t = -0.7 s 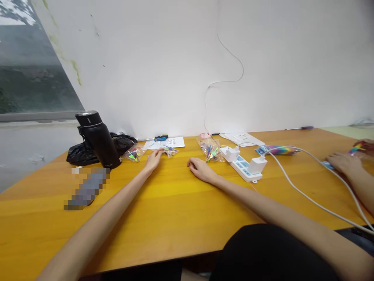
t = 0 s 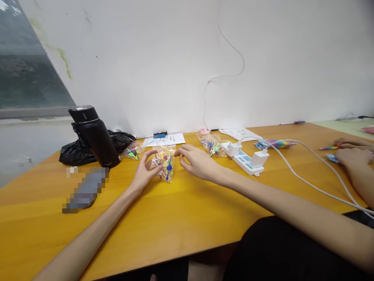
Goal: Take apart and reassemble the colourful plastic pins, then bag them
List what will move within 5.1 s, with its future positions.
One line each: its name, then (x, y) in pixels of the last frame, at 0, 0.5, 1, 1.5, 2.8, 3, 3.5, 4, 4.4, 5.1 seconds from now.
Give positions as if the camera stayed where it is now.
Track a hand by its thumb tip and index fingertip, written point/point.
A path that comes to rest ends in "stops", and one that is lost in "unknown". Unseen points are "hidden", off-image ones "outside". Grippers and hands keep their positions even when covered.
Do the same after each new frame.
clear plastic bag: (164, 163) (171, 171) (167, 166) (168, 168) (167, 171) (167, 171) (168, 169) (161, 166) (151, 165) (147, 162)
red plastic arrow pin: hidden hidden hidden hidden hidden hidden hidden (177, 161) (187, 165) hidden
white plastic arrow pin: hidden hidden hidden hidden hidden hidden hidden hidden (179, 166) (175, 173)
white round pin base: hidden hidden hidden hidden hidden hidden hidden hidden (181, 165) (176, 173)
black plastic arrow pin: hidden hidden hidden hidden hidden hidden hidden (177, 155) (182, 171) (181, 175)
yellow plastic arrow pin: hidden hidden (165, 168) (166, 170) hidden hidden hidden hidden (170, 175) (166, 167)
green plastic arrow pin: hidden hidden (174, 167) (172, 172) (172, 179) (171, 179) (172, 177) (166, 173) (159, 173) (152, 165)
blue plastic arrow pin: (169, 168) (173, 182) (163, 173) (164, 175) (163, 177) (162, 177) (165, 173) (153, 171) (146, 171) (139, 165)
left hand: (164, 166)/(158, 154) (169, 176)/(165, 154) (160, 160)/(163, 157) (159, 159)/(165, 155) (160, 160)/(167, 160) (160, 160)/(167, 160) (158, 159)/(166, 157) (150, 155)/(156, 155) (144, 155)/(149, 154) (135, 150)/(141, 149)
right hand: (180, 158)/(175, 159) (182, 158)/(182, 160) (181, 160)/(171, 165) (178, 162)/(168, 158) (176, 177)/(168, 175) (176, 179)/(165, 177) (177, 170)/(171, 170) (182, 160)/(178, 162) (190, 162)/(189, 165) (186, 172)/(186, 174)

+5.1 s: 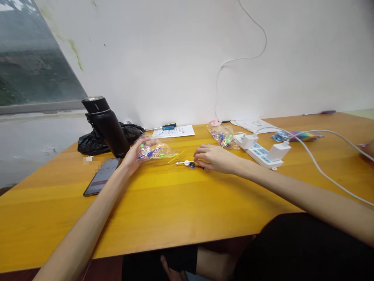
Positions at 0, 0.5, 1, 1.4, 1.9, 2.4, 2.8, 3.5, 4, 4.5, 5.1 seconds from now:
clear plastic bag: (157, 151) (158, 150) (162, 151) (165, 151) (156, 142) (170, 151) (171, 152) (177, 159) (178, 159) (160, 146) (157, 144)
yellow plastic arrow pin: (176, 157) (178, 154) (179, 157) (181, 159) (191, 156) (193, 157) stops
green plastic arrow pin: (162, 155) (162, 154) (166, 155) (170, 158) (160, 146) (173, 158) (174, 160) (182, 166) (184, 163) (201, 147) (203, 162)
blue plastic arrow pin: (150, 155) (150, 155) (155, 156) (157, 158) (147, 149) (161, 158) (162, 159) (169, 165) (176, 164) (192, 146) (189, 158)
left hand: (145, 140)/(151, 140) (146, 142)/(151, 141) (149, 143)/(155, 141) (153, 144)/(159, 143) (140, 139)/(146, 138) (155, 144)/(161, 144) (157, 144)/(163, 144) (165, 147)/(173, 148) (166, 147)/(174, 148) (145, 141)/(151, 140) (141, 141)/(147, 139)
right hand: (197, 162)/(196, 164) (182, 178)/(185, 181) (194, 144)/(191, 149) (189, 158)/(182, 154) (197, 154)/(192, 153) (196, 155)/(191, 155) (192, 150)/(188, 149) (188, 162)/(177, 158) (187, 161)/(183, 160) (202, 144)/(200, 142) (206, 156)/(199, 157)

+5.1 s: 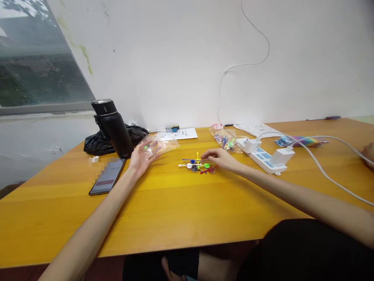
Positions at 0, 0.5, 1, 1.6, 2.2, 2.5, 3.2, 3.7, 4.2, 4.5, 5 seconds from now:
red plastic arrow pin: (209, 171) (209, 171) (209, 171) (209, 171) (201, 174) (196, 176) (200, 168) (193, 156) (202, 156) (201, 156) (196, 156)
red round pin base: (212, 170) (212, 170) (212, 170) (207, 172) (203, 174) (201, 175) hidden hidden (199, 159) (197, 157) (192, 159)
white plastic arrow pin: (189, 165) (189, 165) (189, 165) (189, 165) (178, 172) (176, 173) (177, 173) (180, 178) (185, 182) stops
white round pin base: (189, 165) (189, 165) (189, 165) (189, 165) (178, 172) (177, 173) (177, 173) (180, 177) (184, 182) stops
black plastic arrow pin: (195, 169) (195, 169) (195, 169) (195, 169) (185, 175) (182, 176) (183, 176) (185, 180) (190, 185) stops
yellow plastic arrow pin: (198, 160) (198, 160) (198, 160) (198, 160) (189, 165) (189, 167) (190, 168) (192, 175) (199, 182) stops
green plastic arrow pin: (206, 165) (207, 166) (207, 166) (203, 166) (196, 171) (196, 172) (195, 169) (199, 171) (207, 179) stops
blue plastic arrow pin: (193, 161) (193, 161) (193, 161) (193, 161) (183, 168) (182, 170) (182, 170) (186, 175) (193, 178) stops
left hand: (146, 143)/(152, 141) (150, 149)/(144, 142) unknown
right hand: (209, 159)/(202, 160) (208, 159)/(202, 161) (207, 160)/(202, 162) (202, 166)/(199, 157) (195, 181)/(185, 169) (200, 181)/(190, 165) (202, 173)/(203, 173) (194, 155)/(192, 158) (198, 155)/(193, 154) (196, 158)/(192, 152) (193, 163)/(189, 154)

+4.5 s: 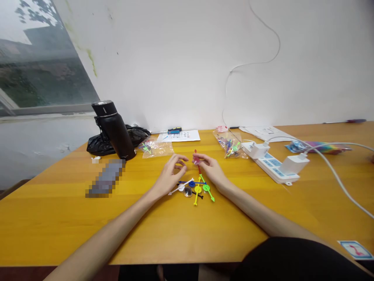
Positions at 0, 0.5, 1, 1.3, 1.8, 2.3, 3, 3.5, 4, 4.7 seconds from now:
red plastic arrow pin: (198, 162) (188, 164) (189, 164) (189, 164) (189, 166) (191, 169) (198, 152) (201, 162) (195, 158) (196, 158)
red round pin base: (196, 162) (190, 164) (190, 163) (190, 166) (189, 168) (190, 171) (183, 164) stops
left hand: (187, 166)/(189, 162) (192, 169)/(190, 161) (190, 167)/(192, 163) (189, 167)/(192, 167) (191, 167)/(190, 171) (191, 170)/(190, 175) (185, 165)/(186, 164) stops
right hand: (197, 163)/(192, 156) (192, 168)/(188, 159) (192, 168)/(190, 160) (192, 169)/(188, 163) (191, 170)/(188, 166) (191, 170)/(193, 173) (201, 156)/(198, 153) (208, 160)/(204, 160) (206, 164)/(198, 160) (205, 163)/(198, 158)

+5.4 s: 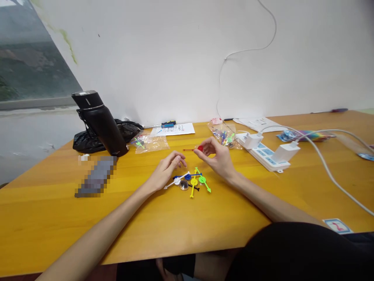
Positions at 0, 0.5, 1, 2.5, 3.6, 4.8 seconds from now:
red round pin base: (200, 148) hidden hidden (216, 155) stops
white plastic arrow pin: (176, 180) (187, 173) (187, 175) (181, 159) (181, 158) (184, 168)
white round pin base: (176, 180) hidden hidden (181, 159) (181, 159) hidden
left hand: (181, 157)/(185, 160) (188, 174)/(189, 170) (188, 174)/(186, 176) (175, 151)/(172, 156) (187, 165)/(188, 158) (192, 171)/(187, 173)
right hand: (194, 152)/(199, 150) (213, 150)/(214, 149) (209, 148)/(213, 145) (189, 169)/(187, 160) (189, 163)/(185, 161) (187, 173)/(187, 173)

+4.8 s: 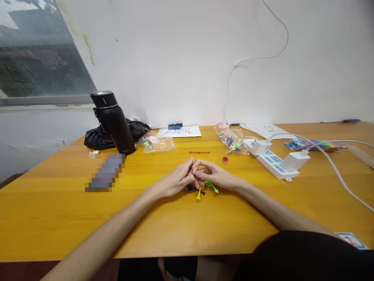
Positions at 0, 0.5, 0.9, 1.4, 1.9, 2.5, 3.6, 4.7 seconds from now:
white plastic arrow pin: (193, 169) (194, 170) (194, 171) (194, 170) (194, 169) (198, 153) (194, 152) (193, 156)
white round pin base: hidden hidden hidden hidden hidden (181, 158) (170, 154) (174, 157)
left hand: (201, 173)/(195, 175) (202, 173)/(196, 177) (200, 178)/(196, 177) (200, 176)/(194, 176) (199, 178)/(194, 175) (183, 159)/(186, 161) (178, 152)/(176, 155) (178, 159)/(179, 155)
right hand: (196, 174)/(195, 174) (197, 176)/(197, 175) (198, 176)/(197, 176) (198, 174)/(198, 175) (195, 170)/(197, 174) (203, 155)/(199, 157) (207, 155)/(205, 155) (200, 165)/(194, 160)

